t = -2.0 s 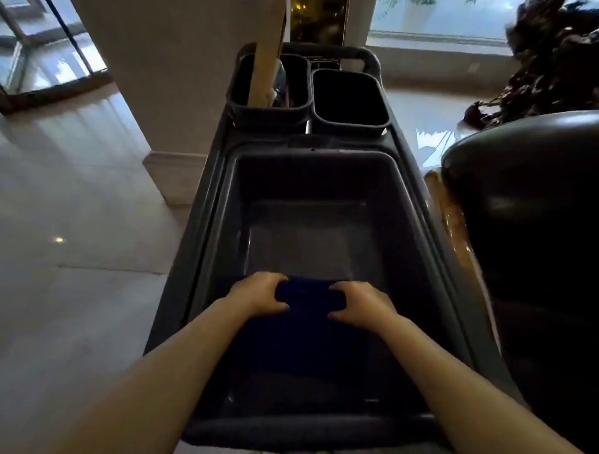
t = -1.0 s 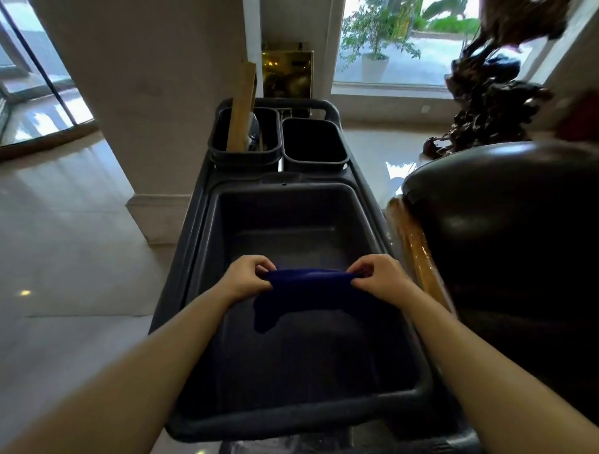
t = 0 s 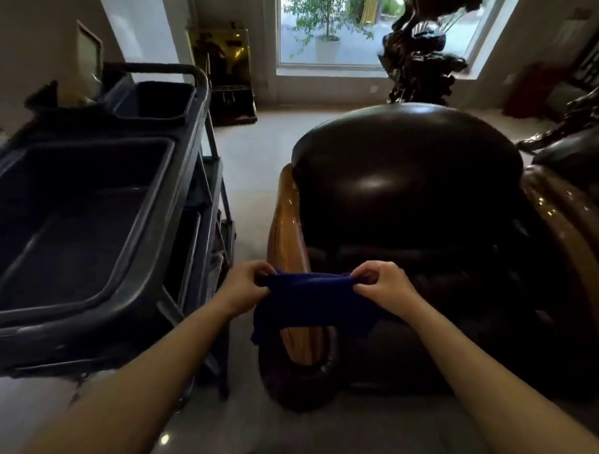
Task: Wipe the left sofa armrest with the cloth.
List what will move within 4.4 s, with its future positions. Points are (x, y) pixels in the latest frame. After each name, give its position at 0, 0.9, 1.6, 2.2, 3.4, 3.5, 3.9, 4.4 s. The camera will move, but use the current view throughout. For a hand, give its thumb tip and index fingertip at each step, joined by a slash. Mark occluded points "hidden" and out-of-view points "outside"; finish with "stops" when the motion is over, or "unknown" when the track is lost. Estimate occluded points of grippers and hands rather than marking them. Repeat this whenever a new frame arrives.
blue cloth: (314, 302) (298, 314) (290, 251) (290, 222) (288, 219) (289, 220) (313, 195) (496, 185)
left hand: (270, 292)/(279, 282) (301, 322)/(301, 300) (293, 251)/(290, 236) (290, 231)/(290, 212) (282, 217)/(286, 209) (282, 217)/(285, 210) (303, 189)/(309, 184) (483, 167)/(492, 165)
right hand: (353, 290)/(349, 281) (309, 317)/(316, 297) (294, 249)/(302, 230) (292, 227)/(294, 210) (295, 216)/(291, 209) (297, 216)/(293, 212) (327, 193)/(322, 186) (532, 178)/(525, 169)

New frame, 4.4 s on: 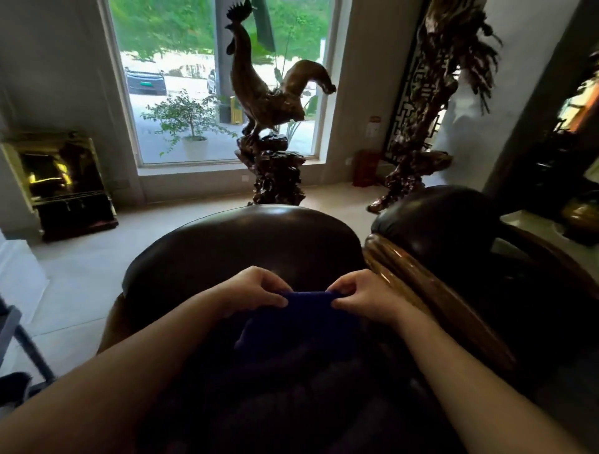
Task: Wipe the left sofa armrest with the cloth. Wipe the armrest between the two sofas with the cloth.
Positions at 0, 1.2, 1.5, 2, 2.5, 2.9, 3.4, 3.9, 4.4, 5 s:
blue cloth: (301, 323) (528, 342) (503, 318) (454, 310) (437, 311) (418, 297) (411, 284) (403, 281) (437, 282) (503, 283)
left hand: (283, 305)/(292, 299) (503, 332)/(510, 328) (486, 313)/(488, 308) (443, 304)/(444, 301) (427, 302)/(416, 290) (407, 286)/(397, 275) (408, 291)/(405, 280) (400, 283)/(397, 275) (428, 277)/(425, 275) (493, 277)/(488, 276)
right hand: (332, 307)/(324, 298) (539, 332)/(534, 326) (508, 308)/(506, 302) (457, 302)/(454, 297) (434, 301)/(431, 287) (414, 286)/(414, 273) (419, 288)/(414, 276) (410, 284)/(405, 276) (445, 277)/(438, 273) (512, 275)/(504, 272)

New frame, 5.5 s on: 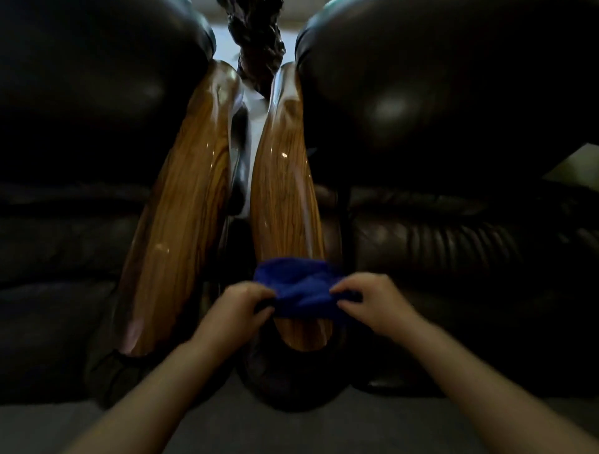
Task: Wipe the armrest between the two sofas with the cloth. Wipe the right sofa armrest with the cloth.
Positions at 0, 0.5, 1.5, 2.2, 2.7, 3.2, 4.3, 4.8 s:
blue cloth: (301, 288) (300, 336) (294, 243) (284, 143) (284, 140) (287, 154) hidden hidden
left hand: (273, 307)/(282, 290) (297, 337)/(286, 304) (290, 245)/(281, 217) (284, 137)/(277, 114) (282, 147)/(277, 114) (273, 143)/(281, 137) unknown
right hand: (339, 302)/(327, 287) (317, 325)/(333, 295) (300, 247)/(307, 217) (290, 139)/(298, 119) (290, 142)/(293, 118) (302, 147)/(298, 144) unknown

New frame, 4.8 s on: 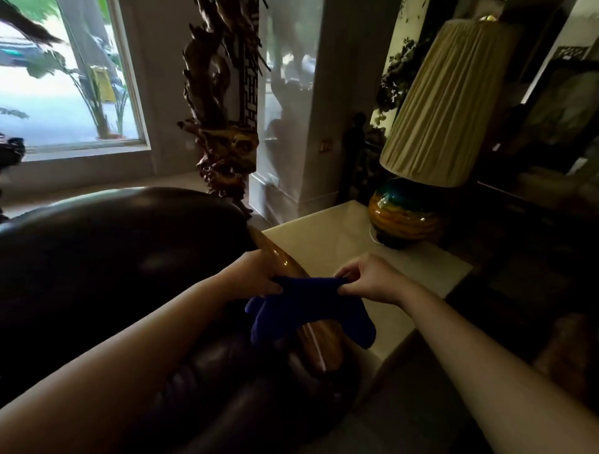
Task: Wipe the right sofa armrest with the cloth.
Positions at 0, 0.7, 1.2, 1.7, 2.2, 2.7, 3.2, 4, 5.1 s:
blue cloth: (311, 304) (339, 342) (331, 365) (327, 356) (326, 358) (325, 346) (314, 319) (291, 273) (274, 254)
left hand: (278, 289)/(290, 282) (319, 340)/(326, 334) (315, 356)/(301, 347) (318, 355)/(304, 350) (322, 354)/(306, 352) (321, 342)/(314, 327) (306, 309)/(297, 298) (284, 265)/(273, 253) (268, 251)/(264, 244)
right hand: (338, 290)/(328, 282) (349, 330)/(343, 327) (330, 352)/(334, 331) (327, 333)/(331, 317) (330, 339)/(333, 322) (326, 341)/(325, 325) (314, 314)/(313, 299) (289, 268)/(290, 254) (275, 250)/(272, 244)

